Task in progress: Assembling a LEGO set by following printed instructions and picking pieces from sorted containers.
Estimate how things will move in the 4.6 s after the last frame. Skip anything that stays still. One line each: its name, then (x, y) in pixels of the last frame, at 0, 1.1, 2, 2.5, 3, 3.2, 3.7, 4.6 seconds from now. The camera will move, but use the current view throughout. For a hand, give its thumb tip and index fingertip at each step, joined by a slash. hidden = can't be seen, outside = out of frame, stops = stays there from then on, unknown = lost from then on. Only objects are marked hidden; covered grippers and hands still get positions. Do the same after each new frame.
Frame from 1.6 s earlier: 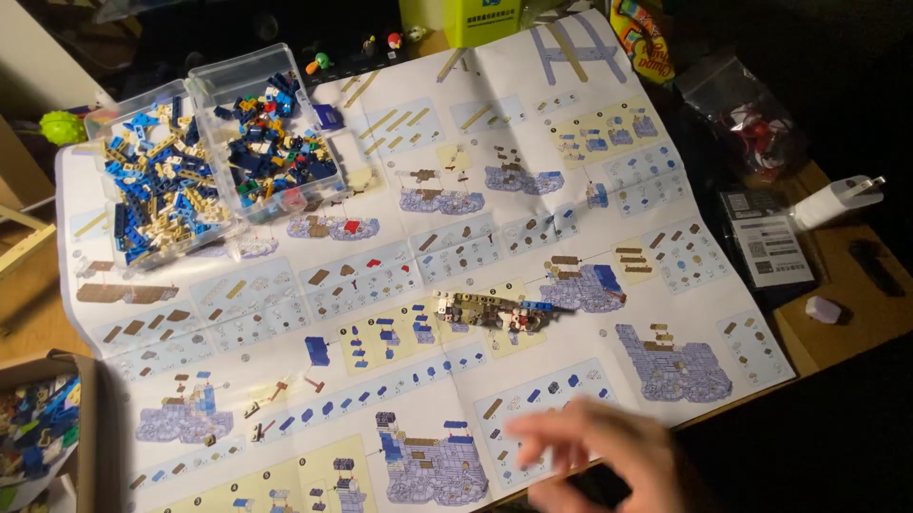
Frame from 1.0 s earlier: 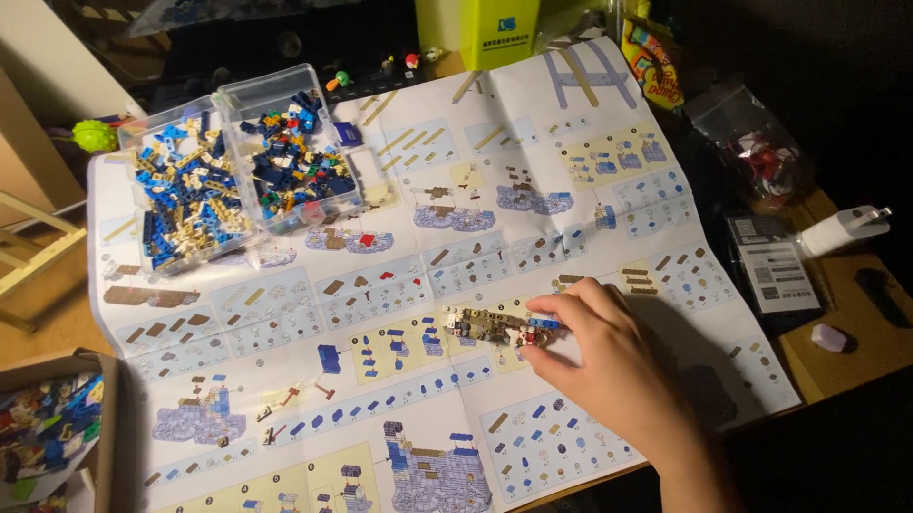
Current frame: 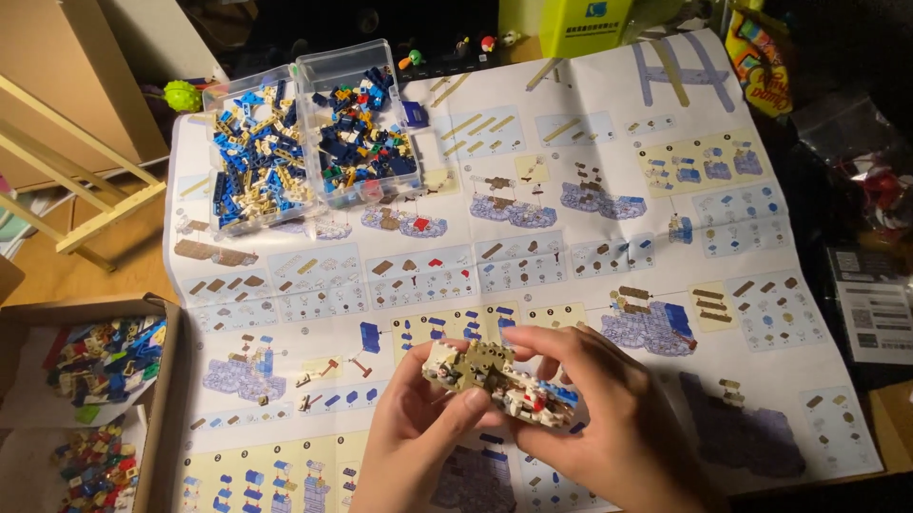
partly built LEGO ship model: (499, 382) (493, 393) (503, 343) (463, 317) (438, 374) (412, 390) (367, 335) (457, 352)
left hand: (483, 395)/(471, 349) (479, 414)/(468, 364) (474, 366)/(464, 324) (450, 340)/(433, 305) (428, 401)/(413, 350) (407, 416)/(393, 361) (345, 357)/(336, 319) (441, 369)/(423, 339)
right hand: (497, 419)/(512, 337) (490, 401)/(493, 340) (541, 379)/(549, 279) (547, 348)/(548, 274) (573, 317)/(540, 290) (539, 322)/(519, 300) (537, 371)/(518, 366) (706, 390)/(711, 344)

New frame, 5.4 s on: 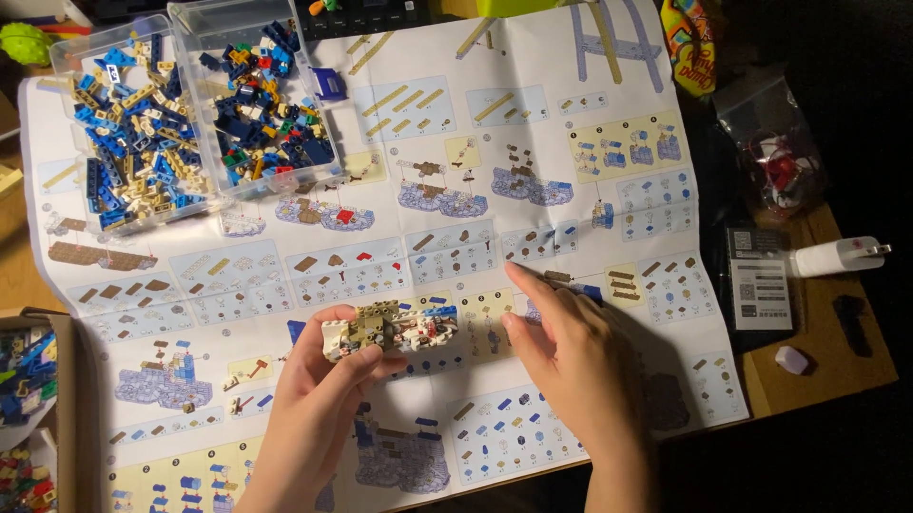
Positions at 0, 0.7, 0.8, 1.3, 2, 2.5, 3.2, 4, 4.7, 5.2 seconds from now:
partly built LEGO ship model: (389, 331) (393, 324) (396, 323) (395, 326) (378, 329) (380, 334) (395, 329) (402, 326) (412, 323) (412, 323)
left hand: (371, 348)/(358, 318) (373, 342)/(360, 312) (375, 342)/(361, 314) (375, 343)/(363, 311) (362, 341)/(351, 312) (372, 348)/(348, 317) (388, 355)/(365, 326) (403, 352)/(387, 313) stops
right hand: (510, 321)/(508, 270) (561, 301)/(569, 256) (561, 299)/(571, 257) (562, 300)/(569, 259) (558, 298)/(595, 233) (577, 281)/(621, 218) (594, 279)/(635, 226) (608, 276)/(639, 229) stops

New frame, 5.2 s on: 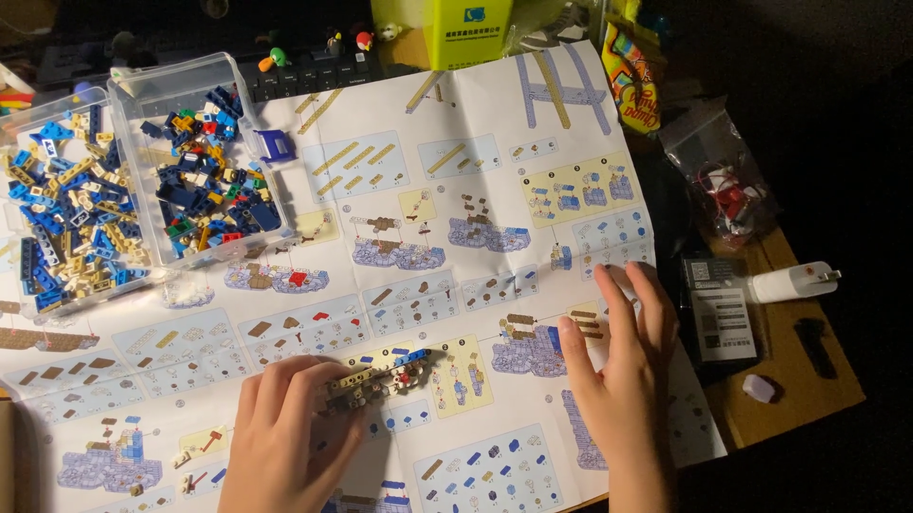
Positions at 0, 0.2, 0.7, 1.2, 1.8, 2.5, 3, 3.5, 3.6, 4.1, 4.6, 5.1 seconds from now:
left hand: (366, 416)/(347, 370) (367, 415)/(350, 370) (366, 415)/(352, 369) (371, 415)/(354, 370) (372, 417)/(355, 370) (372, 415)/(355, 371) (374, 415)/(356, 370) (372, 417)/(356, 370) (372, 415)/(355, 368) (377, 416)/(355, 368) (370, 424)/(352, 369) (374, 459)/(316, 372)
right hand: (568, 325)/(595, 276) (553, 327)/(579, 271) (536, 333)/(560, 271) (536, 334)/(561, 270) (537, 335)/(560, 272) (550, 330)/(571, 279) (548, 331)/(573, 275) (549, 331)/(576, 276) (550, 329)/(577, 277) (552, 328)/(578, 276) (612, 322)/(598, 307) (382, 409)/(391, 345)

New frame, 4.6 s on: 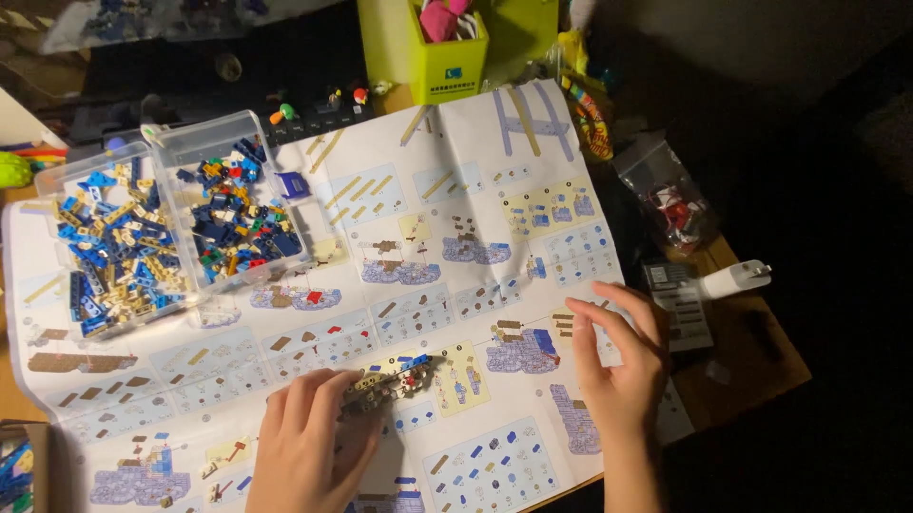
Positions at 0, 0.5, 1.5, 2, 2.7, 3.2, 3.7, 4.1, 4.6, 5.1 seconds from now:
partly built LEGO ship model: (388, 383) (388, 383) (388, 383) (388, 383) (388, 383) (386, 387) (334, 421) (191, 427) (161, 431) (175, 435)
left hand: (380, 426)/(361, 376) (385, 457)/(331, 377) (376, 476)/(333, 399) (372, 484)/(324, 404) outside/(297, 486) outside/(163, 483) outside/(136, 490) outside/(154, 477) (180, 489)/(192, 455) (182, 505)/(187, 468)
right hand: (584, 315)/(571, 302) (393, 403)/(398, 346) (394, 396)/(395, 348) (391, 403)/(393, 353) (403, 409)/(400, 373) (403, 407)/(400, 368) (349, 446)/(347, 396) (223, 439)/(229, 400) (221, 463)/(212, 409) (240, 498)/(234, 443)

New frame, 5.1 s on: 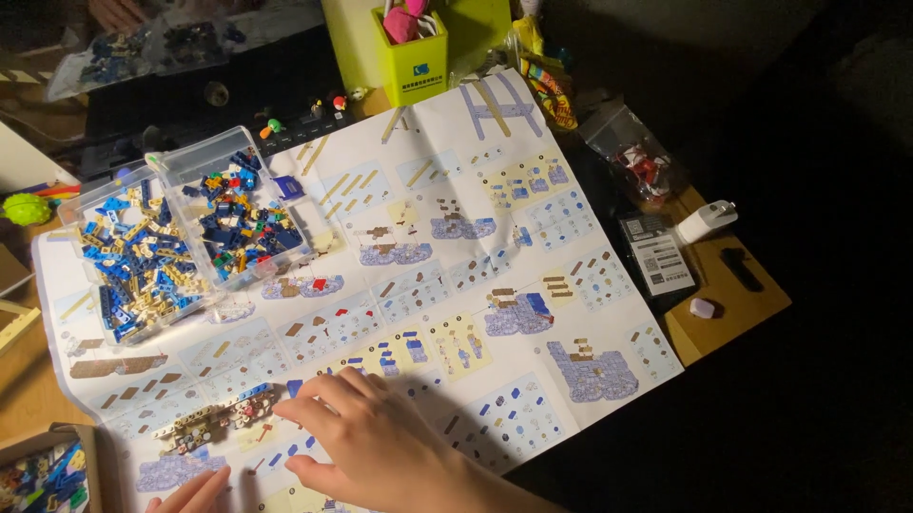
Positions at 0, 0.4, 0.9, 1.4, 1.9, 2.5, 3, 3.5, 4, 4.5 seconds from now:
tiny white LEGO piece: hidden hidden hidden hidden hidden hidden (141, 305) (135, 285) hidden hidden
left hand: (233, 501)/(234, 466) (302, 490)/(305, 456) (353, 468)/(350, 451) (281, 411)/(252, 383) (258, 422)/(241, 395) (280, 419)/(264, 396) (280, 424)/(281, 395) (256, 427)/(246, 393) (243, 416)/(246, 388) (322, 392)/(331, 364)
right hand: (293, 459)/(282, 412) (330, 443)/(319, 410) (386, 387)/(360, 383) (295, 262)/(263, 249) (206, 249)/(190, 239) (157, 265)/(154, 262) (145, 308)/(149, 293) (143, 288)/(144, 279) (299, 397)/(297, 389) (337, 380)/(329, 371)

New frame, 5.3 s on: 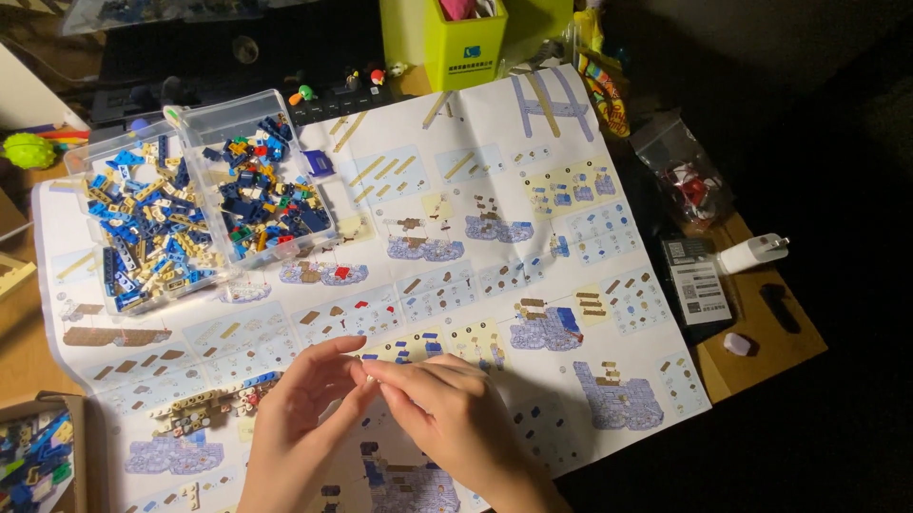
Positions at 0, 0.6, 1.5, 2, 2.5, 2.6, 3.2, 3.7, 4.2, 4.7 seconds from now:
tiny white LEGO piece: (371, 379) (504, 335) hidden hidden hidden hidden hidden hidden hidden hidden
tiny tan LEGO piece: hidden (376, 379) (317, 391) (280, 254) hidden hidden hidden hidden hidden hidden
tiny white LEGO piece: hidden hidden hidden hidden hidden hidden (191, 133) (515, 347) (430, 360) (446, 355)
left hand: (367, 386)/(365, 343) (360, 385)/(364, 343) (320, 391)/(317, 346) (303, 386)/(306, 350) (312, 385)/(317, 359) (308, 391)/(318, 361) (304, 396)/(316, 371) (305, 387)/(316, 362) (361, 400)/(373, 383) (380, 405)/(386, 371)
right hand: (388, 380)/(368, 368) (506, 343)/(498, 317) (321, 387)/(312, 385) (286, 259)/(288, 253) (150, 163)/(165, 163) (151, 166)/(164, 165) (198, 130)/(201, 129) (520, 358)/(520, 331) (432, 365)/(434, 361) (445, 359)/(442, 348)

